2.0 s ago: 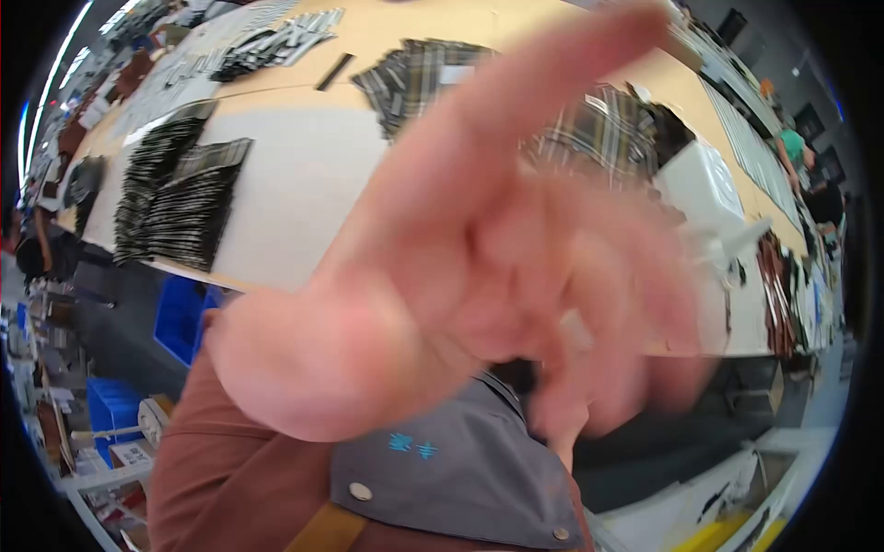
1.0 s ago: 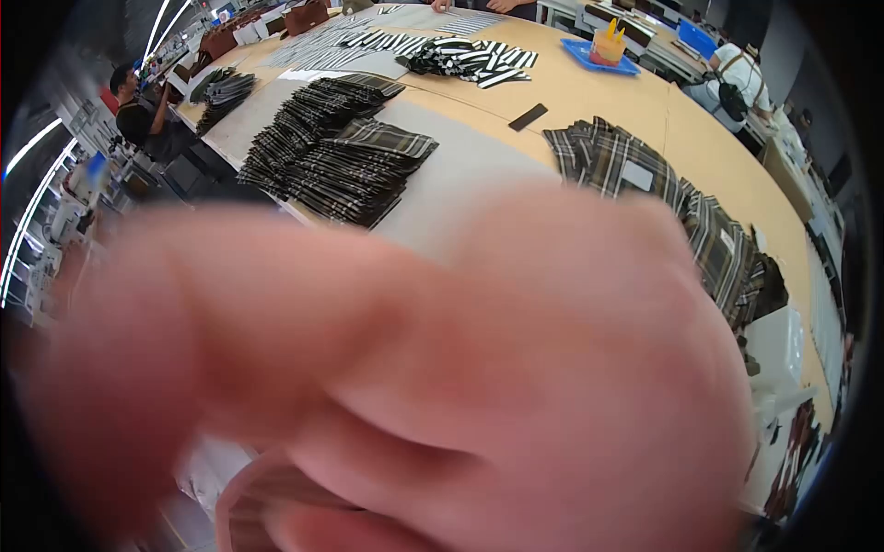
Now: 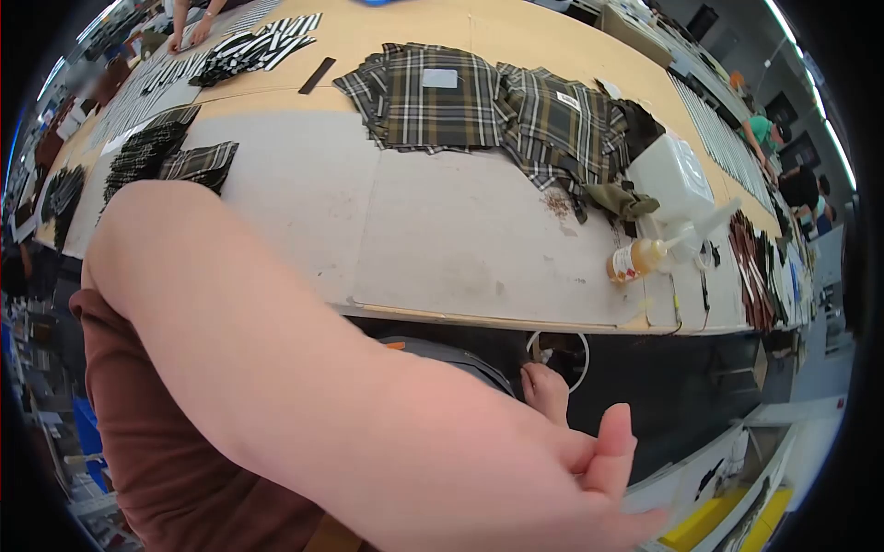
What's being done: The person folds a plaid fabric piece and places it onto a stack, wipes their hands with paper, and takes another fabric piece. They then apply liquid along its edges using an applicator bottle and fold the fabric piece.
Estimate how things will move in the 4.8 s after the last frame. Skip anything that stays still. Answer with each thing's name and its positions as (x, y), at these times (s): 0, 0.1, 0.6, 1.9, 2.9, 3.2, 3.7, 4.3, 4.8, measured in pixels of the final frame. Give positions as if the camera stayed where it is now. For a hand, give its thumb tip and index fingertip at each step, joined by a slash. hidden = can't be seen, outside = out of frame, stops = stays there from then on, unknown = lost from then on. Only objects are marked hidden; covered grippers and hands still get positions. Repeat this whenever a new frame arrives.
left hand: (598, 466)/(666, 477) (605, 468)/(664, 521) (534, 349)/(574, 326) (518, 361)/(549, 325) (552, 260)/(583, 284) (570, 357)/(611, 333) (531, 440)/(602, 453) (529, 335)/(569, 330) (495, 335)/(535, 328)
right hand: (523, 372)/(525, 368) (526, 372)/(528, 368) (554, 357)/(551, 364) (557, 298)/(512, 270) (505, 304)/(519, 273) (589, 294)/(594, 285) (599, 326)/(590, 317) (623, 332)/(622, 292) (586, 365)/(573, 358)

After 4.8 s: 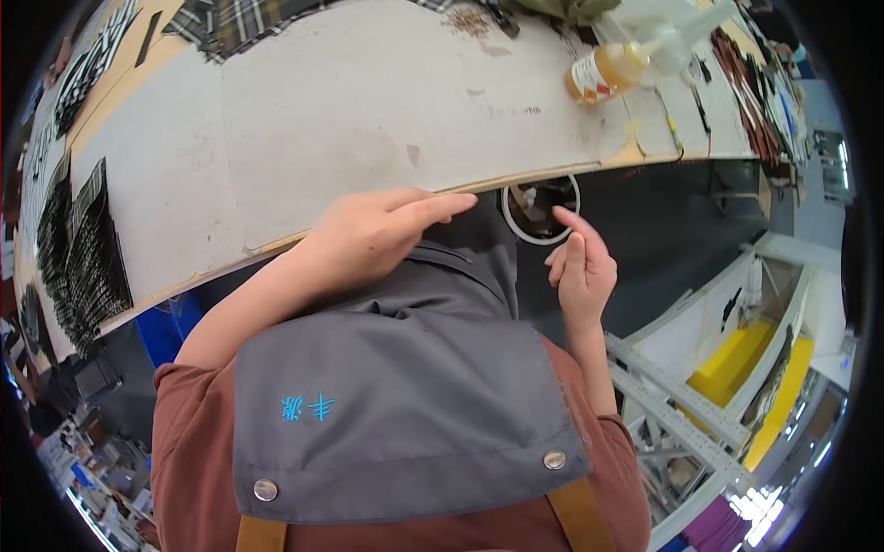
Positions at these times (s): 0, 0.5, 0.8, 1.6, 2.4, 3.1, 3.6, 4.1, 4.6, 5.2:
left hand: (420, 227)/(471, 203) (433, 268)/(465, 252) (443, 271)/(475, 262) (479, 274)/(496, 257) (466, 294)/(463, 289) (464, 292)/(465, 287) (468, 291)/(468, 286) (468, 289)/(473, 285) (474, 287)/(479, 283) (479, 284)/(482, 279)
right hand: (568, 234)/(548, 224) (517, 312)/(521, 309) (498, 283)/(491, 267) (502, 324)/(507, 320) (499, 337)/(495, 344) (490, 334)/(493, 320) (497, 357)/(487, 357) (491, 284)/(486, 285) (482, 270)/(487, 269) (487, 236)/(490, 237)

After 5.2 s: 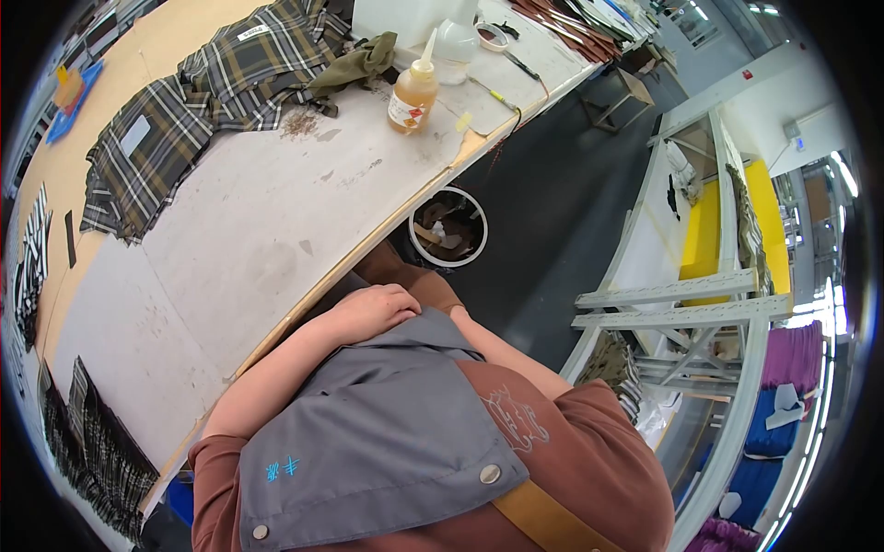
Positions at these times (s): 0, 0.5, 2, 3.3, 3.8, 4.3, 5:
crumpled white tissue: hidden hidden (438, 205) (447, 219) (433, 209) (404, 218) (415, 229)
crumpled white tissue: hidden hidden hidden hidden hidden (512, 205) (435, 232)
left hand: (412, 316)/(414, 311) (414, 311)/(415, 306) (436, 228)/(426, 211) (423, 217)/(417, 212) (390, 194)/(400, 185) (366, 191)/(388, 184) (421, 220)/(420, 216)
right hand: (414, 281)/(418, 280) (417, 290)/(419, 289) (447, 214)/(433, 192) (463, 207)/(458, 199) (492, 196)/(484, 187) (528, 180)/(510, 180) (434, 220)/(434, 209)

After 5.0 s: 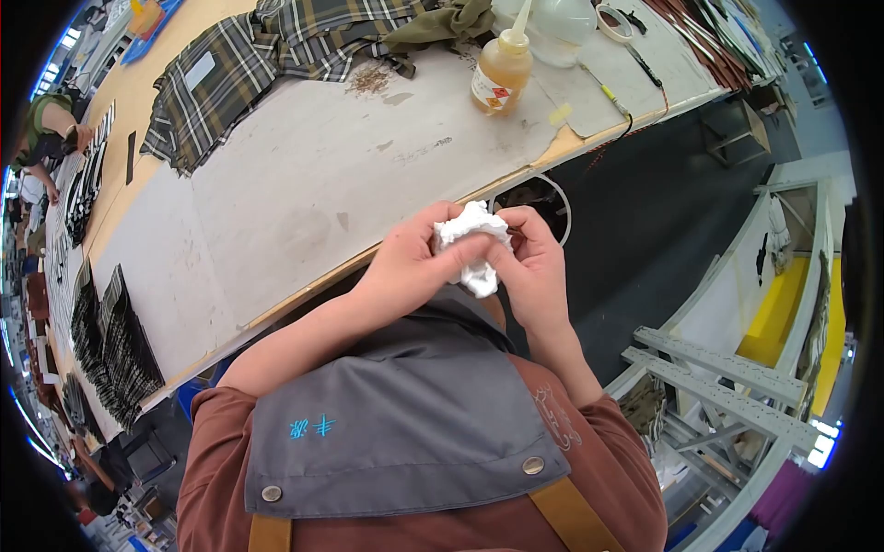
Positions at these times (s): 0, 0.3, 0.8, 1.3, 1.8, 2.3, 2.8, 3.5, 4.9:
crumpled white tissue: (461, 237) (442, 262) (446, 224) (434, 256) (429, 256) (429, 255) (424, 256) (427, 257) (433, 256)
crumpled white tissue: (482, 248) (476, 233) (454, 278) (478, 507) (260, 487) (397, 506) (348, 478) (396, 458) (623, 470)
left hand: (469, 231)/(473, 221) (436, 198)/(459, 204) (405, 214)/(429, 227) (412, 222)/(428, 240) (418, 221)/(435, 242) (418, 221)/(439, 237) (415, 221)/(432, 244) (420, 221)/(435, 243) (425, 223)/(433, 246)
right hand: (484, 235)/(489, 220) (509, 233)/(518, 223) (508, 302)/(501, 298) (529, 537)/outside (683, 502)/outside (576, 532)/outside (495, 510)/(474, 531) (639, 535)/(583, 532) (611, 522)/(614, 519)

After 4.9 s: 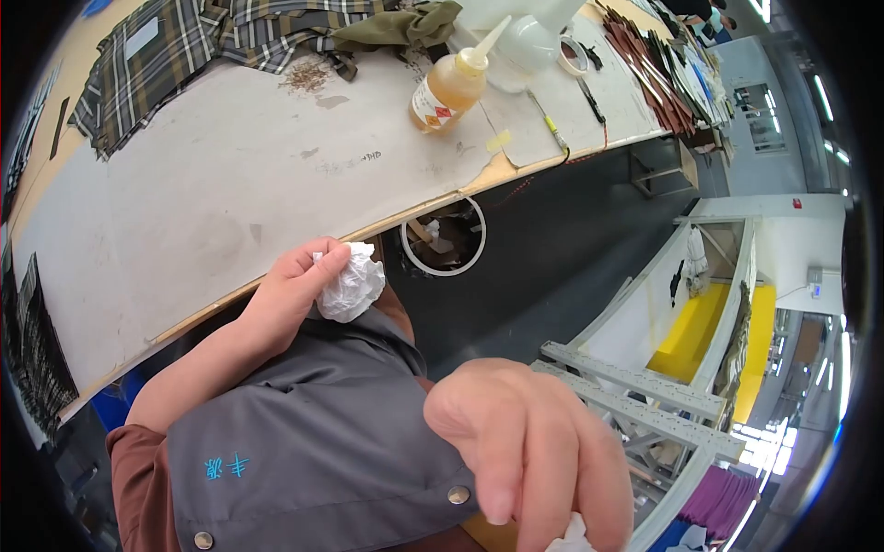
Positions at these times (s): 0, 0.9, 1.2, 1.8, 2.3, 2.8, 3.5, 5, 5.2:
crumpled white tissue: (349, 283) (349, 283) (346, 283) (341, 281) (353, 269) (381, 300) (389, 296) (395, 345) (422, 383)
crumpled white tissue: (572, 537) (353, 447) (398, 392) (471, 295) (510, 240) (468, 234) (435, 224) stops
left hand: (344, 247)/(350, 272) (340, 247)/(350, 270) (339, 247)/(351, 269) (341, 253)/(358, 273) (358, 269)/(371, 265) (374, 293)/(379, 283) (388, 292)/(389, 284) (302, 363)/(316, 354) (294, 368)/(307, 360)
right hand: outside (372, 471)/(339, 446) outside outside (515, 249)/(514, 216) (471, 239)/(484, 222) (462, 235)/(474, 225) (385, 355)/(384, 346) (407, 379)/(403, 376)

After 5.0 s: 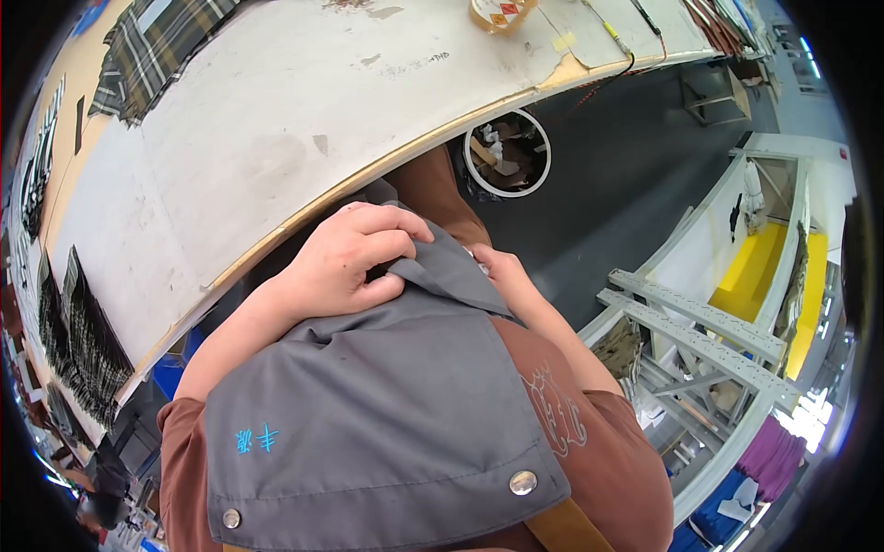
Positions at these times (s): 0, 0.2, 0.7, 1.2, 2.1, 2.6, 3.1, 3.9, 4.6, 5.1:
plaid fabric piece with label: (168, 30) (168, 30) (168, 30) (168, 30) (168, 30) (168, 30) (161, 20) (162, 42) (209, 113) (209, 113)
crumpled white tissue: (478, 261) (506, 303) (504, 313) hidden hidden hidden hidden hidden hidden hidden
left hand: (385, 277)/(401, 264) (376, 284)/(391, 271) (379, 295)/(396, 283) (389, 296)/(409, 283) (371, 301)/(397, 233) (215, 75)/(228, 67) (199, 36)/(192, 26) (190, 62)/(192, 52) (227, 166)/(231, 127) (241, 140)/(255, 100)
right hand: (468, 272)/(466, 263) (490, 299)/(485, 296) (477, 314)/(469, 304) (455, 269)/(441, 266) (465, 299)/(463, 293) (498, 276)/(496, 274) (453, 201)/(462, 198) (323, 91)/(321, 88) (320, 96)/(318, 93) (284, 122)/(266, 96)

